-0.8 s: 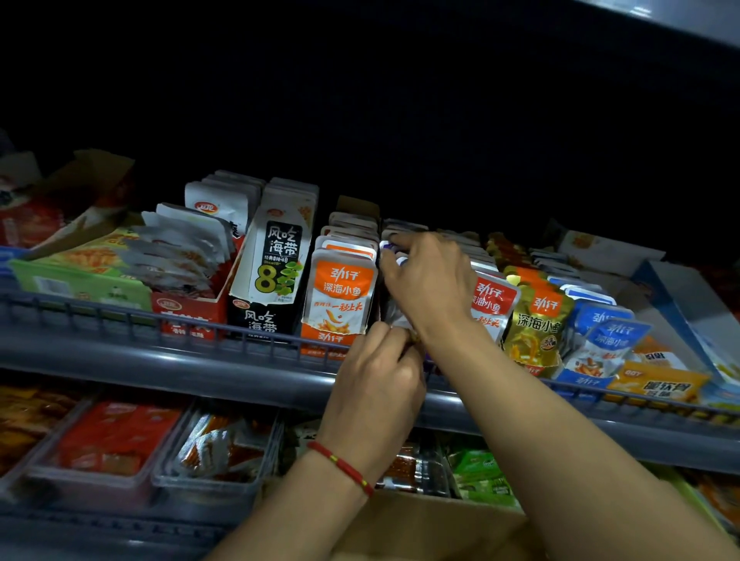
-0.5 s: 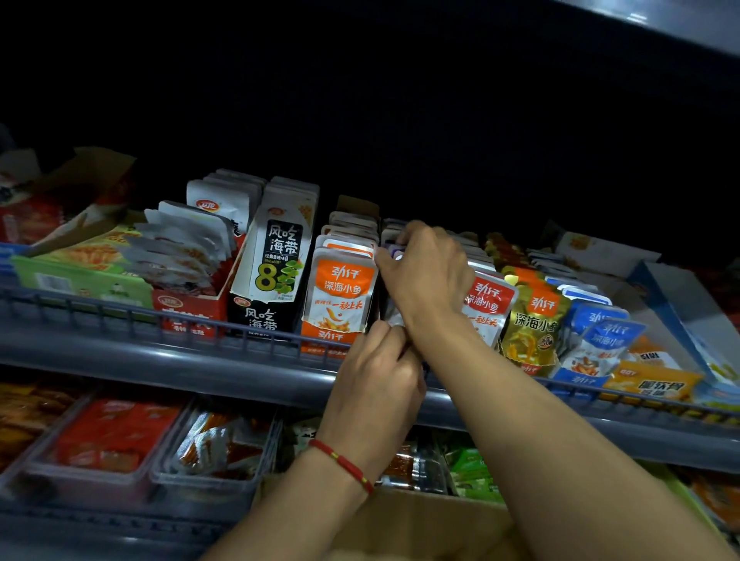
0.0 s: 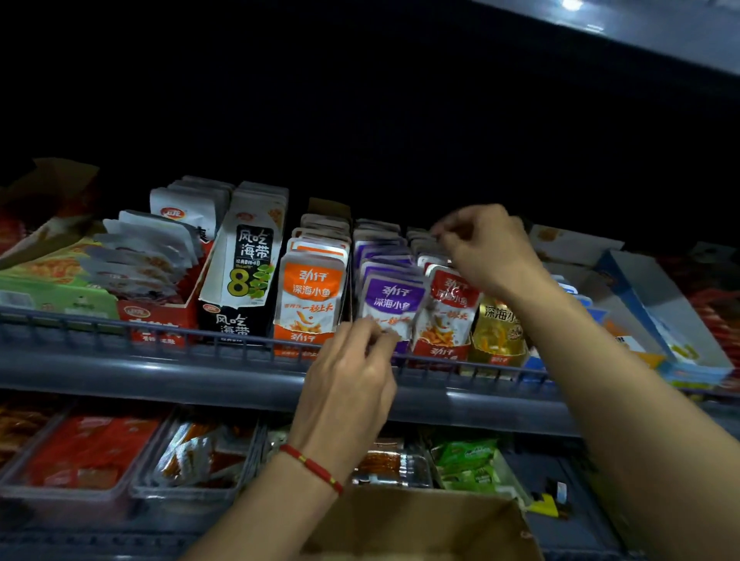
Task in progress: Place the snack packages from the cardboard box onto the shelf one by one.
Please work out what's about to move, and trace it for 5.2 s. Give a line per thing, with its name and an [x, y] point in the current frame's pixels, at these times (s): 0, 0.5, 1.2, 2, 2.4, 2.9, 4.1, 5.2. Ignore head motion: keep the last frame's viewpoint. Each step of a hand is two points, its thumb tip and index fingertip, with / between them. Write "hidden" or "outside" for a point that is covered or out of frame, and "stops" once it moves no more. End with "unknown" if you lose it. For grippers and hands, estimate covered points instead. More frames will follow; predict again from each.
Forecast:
purple and white snack packets: [390, 303] [386, 300] [375, 292] [372, 301] [373, 305] [386, 306] stops
left hand: [390, 368]/[393, 334] [387, 355]/[386, 300] [390, 345]/[390, 284] [389, 367]/[383, 305] [393, 383]/[383, 314] [380, 369]/[382, 332] [435, 440]/[455, 356] [503, 420]/[515, 356]
right hand: [448, 229]/[435, 225] [418, 261]/[416, 245] [369, 244]/[361, 231] [352, 238]/[377, 246] [362, 235]/[373, 247] [361, 229]/[366, 249] [451, 281]/[443, 254] [491, 294]/[486, 249]

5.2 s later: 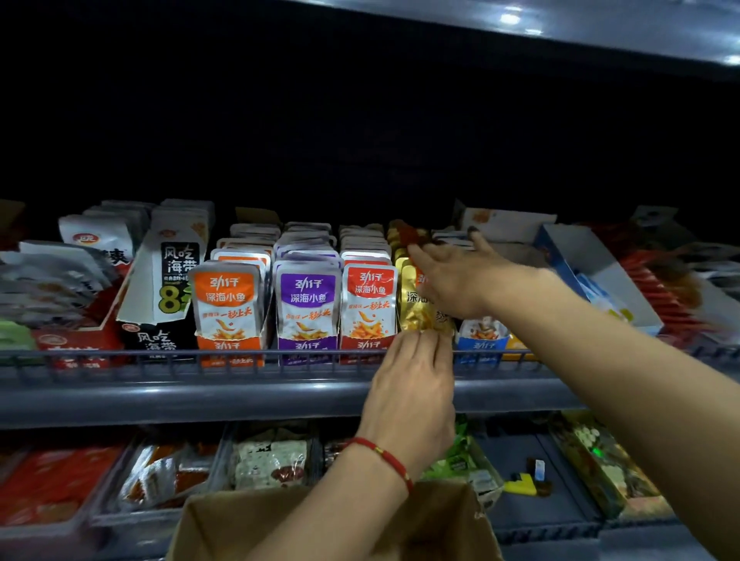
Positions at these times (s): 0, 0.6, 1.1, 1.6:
left hand: [433, 402]/[442, 339] [441, 392]/[450, 327] [491, 410]/[497, 343] [490, 394]/[503, 337]
right hand: [417, 281]/[411, 238] [425, 261]/[421, 228] [471, 274]/[465, 241] [459, 270]/[453, 245]

